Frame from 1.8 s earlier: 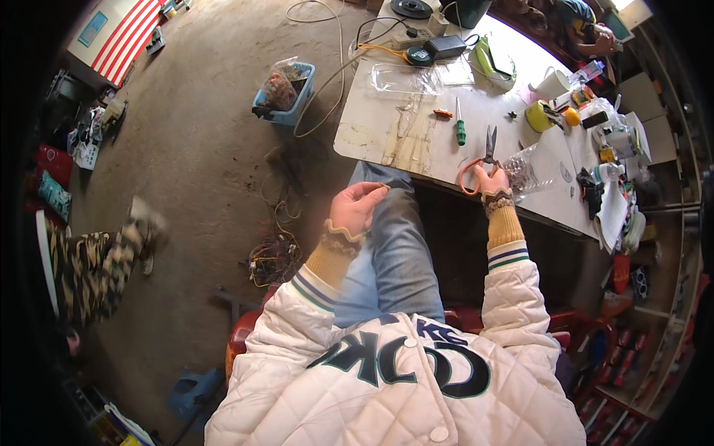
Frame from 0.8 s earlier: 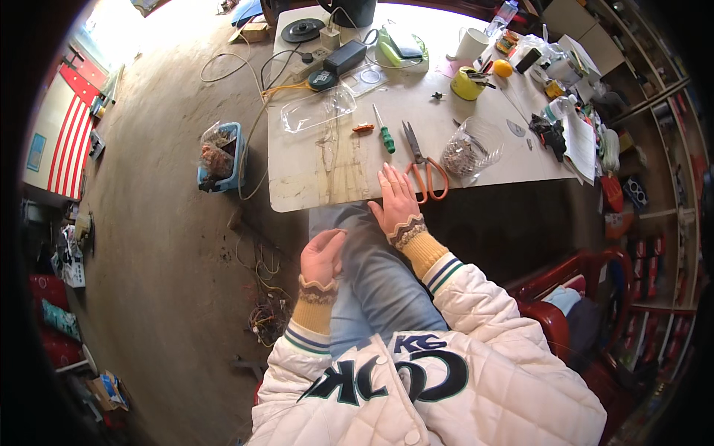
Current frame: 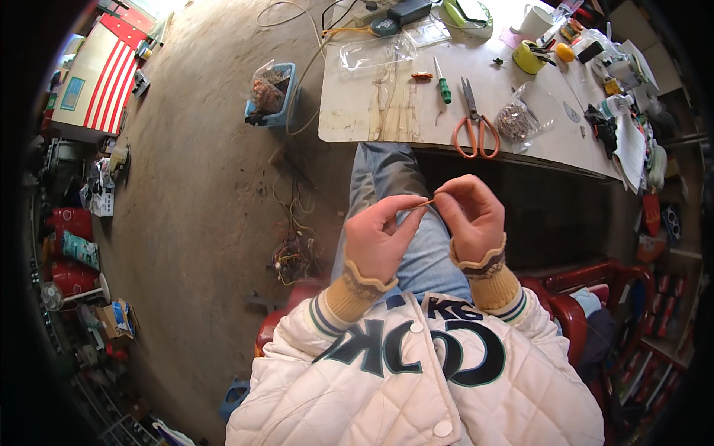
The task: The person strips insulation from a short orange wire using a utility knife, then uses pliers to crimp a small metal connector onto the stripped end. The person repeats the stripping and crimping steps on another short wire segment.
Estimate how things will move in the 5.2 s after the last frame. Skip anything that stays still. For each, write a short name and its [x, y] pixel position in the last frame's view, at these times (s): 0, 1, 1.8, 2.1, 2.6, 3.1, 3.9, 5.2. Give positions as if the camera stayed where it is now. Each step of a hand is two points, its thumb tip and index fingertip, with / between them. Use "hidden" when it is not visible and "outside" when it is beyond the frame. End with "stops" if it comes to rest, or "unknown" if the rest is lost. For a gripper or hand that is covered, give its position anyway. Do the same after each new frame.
short orange wire: [431, 201] [446, 224] [454, 224] [458, 228] hidden hidden [389, 115] [424, 132]
long dark utility knife blade: [525, 107] [525, 107] [525, 107] [525, 107] [525, 107] [525, 107] [611, 171] [434, 121]
left hand: [420, 213]/[418, 200] [418, 224]/[426, 229] [444, 233]/[452, 222] [448, 236]/[455, 227] [405, 206]/[411, 193] [393, 172]/[393, 168] [385, 121]/[384, 116] [422, 125]/[420, 117]
right hand: [437, 198]/[440, 190] [466, 218]/[460, 206] [462, 229]/[460, 214] [469, 227]/[463, 217] [552, 151]/[549, 151] [525, 122]/[530, 125] [630, 172]/[618, 175] [439, 150]/[447, 141]

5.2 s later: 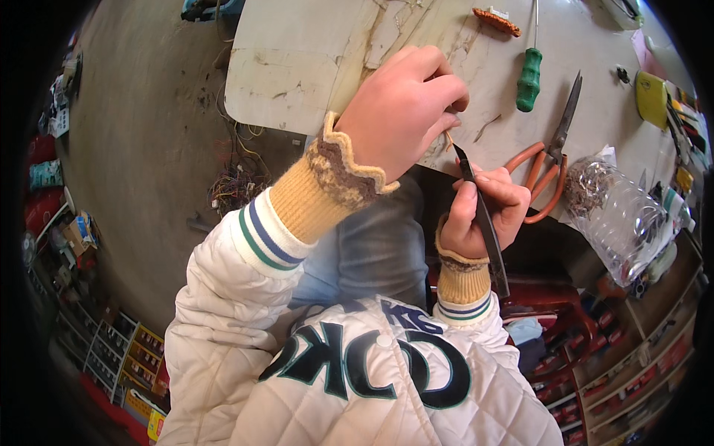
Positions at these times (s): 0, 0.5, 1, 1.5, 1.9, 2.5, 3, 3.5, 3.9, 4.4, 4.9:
short orange wire: [448, 138] [446, 144] [445, 147] [446, 146] [443, 149] [440, 146] [440, 146] [443, 144] [431, 201] [403, 303] [364, 408]
long dark utility knife blade: [483, 217] [476, 218] [476, 222] [474, 221] [460, 225] [455, 225] [453, 223] [457, 221] [506, 158] [440, 71] [440, 71]
left hand: [450, 117]/[455, 104] [447, 128]/[452, 112] [443, 132]/[443, 121] [441, 132]/[441, 124] [435, 137]/[431, 129] [431, 133]/[425, 128] [435, 131]/[427, 125] [436, 130]/[428, 123] [428, 121]/[434, 113] [389, 273]/[402, 268] [339, 403]/[344, 413]
right hand: [459, 183]/[481, 178] [461, 183]/[477, 178] [449, 185]/[472, 182] [449, 184]/[470, 182] [439, 182]/[458, 182] [439, 182]/[453, 183] [444, 180]/[453, 184] [450, 182]/[461, 185] [475, 137]/[489, 162] [418, 284]/[424, 252] [371, 408]/[373, 399]

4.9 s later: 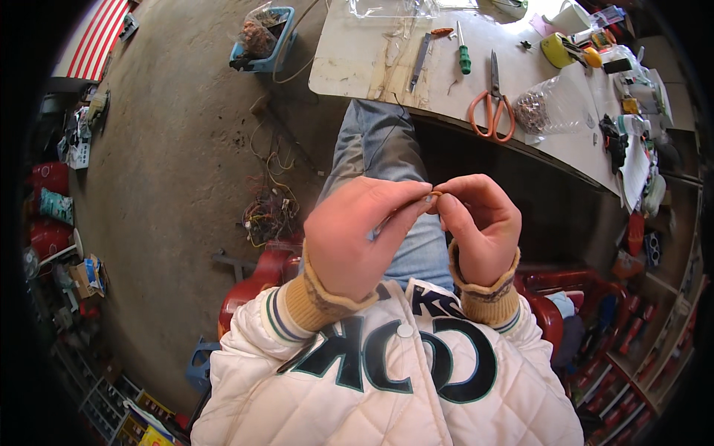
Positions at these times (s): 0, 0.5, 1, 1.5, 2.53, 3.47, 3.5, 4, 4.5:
short orange wire: [434, 194] [439, 224] [441, 220] [443, 221] [440, 214] [440, 210] [440, 210] [441, 211] [427, 235]
left hand: [412, 206]/[420, 187] [423, 227]/[426, 217] [416, 223]/[426, 214] [419, 228]/[429, 216] [421, 223]/[431, 213] [424, 221]/[424, 209] [424, 220]/[424, 208] [429, 221]/[427, 208] [423, 216]/[438, 221]
right hand: [439, 203]/[438, 190] [447, 235]/[439, 223] [446, 221]/[432, 216] [451, 219]/[446, 218] [450, 215]/[437, 213] [450, 212]/[440, 207] [450, 212]/[439, 206] [448, 211]/[440, 207] [445, 219]/[442, 213]

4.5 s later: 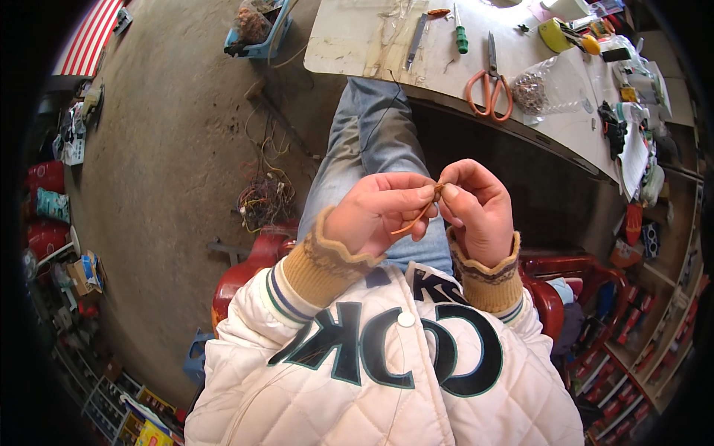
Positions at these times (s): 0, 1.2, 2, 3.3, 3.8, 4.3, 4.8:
short orange wire: [426, 207] [437, 183] [439, 188] [430, 213] [439, 172] stops
left hand: [421, 186]/[438, 192] [423, 184]/[433, 186] [430, 189]/[433, 186] [432, 196]/[440, 200] [419, 178]/[427, 168] stops
right hand: [445, 190]/[441, 185] [438, 189]/[439, 180] [445, 190]/[445, 190] [447, 200]/[449, 197] [444, 177]/[440, 177] [438, 184]/[435, 178] [437, 179]/[443, 175]

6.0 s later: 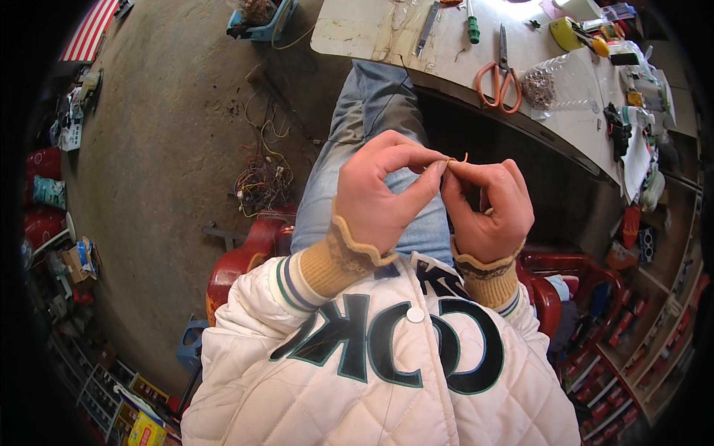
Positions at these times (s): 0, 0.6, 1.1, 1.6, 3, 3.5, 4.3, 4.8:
short orange wire: [453, 159] [445, 166] [448, 168] [444, 169] [446, 175] [451, 166] [444, 181] [453, 169]
right hand: [452, 176]/[460, 169] [450, 173]/[455, 167] [453, 170]/[447, 164] [450, 169]/[445, 166] [460, 166]/[447, 166] [456, 168]/[448, 169] [458, 166]/[442, 169] [464, 166]/[445, 174]

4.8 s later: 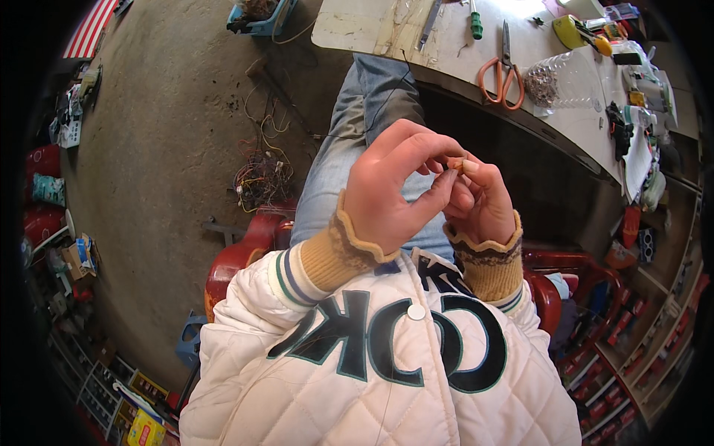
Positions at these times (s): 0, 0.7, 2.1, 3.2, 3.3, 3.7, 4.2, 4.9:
short orange wire: [456, 165] [471, 194] [465, 179] [451, 168] [453, 171] [452, 174] [444, 162] [451, 161]
left hand: [446, 173]/[455, 151] [446, 194]/[475, 182] [448, 186]/[446, 169] [437, 162]/[438, 153] [438, 167]/[441, 156] [439, 165]/[441, 156] [432, 154]/[431, 146] [437, 164]/[438, 156]
right hand: [467, 162]/[448, 169] [472, 178]/[482, 205] [477, 171]/[467, 182] [471, 167]/[462, 153] [465, 170]/[462, 151] [465, 163]/[455, 157] [447, 170]/[448, 156] [453, 169]/[460, 161]

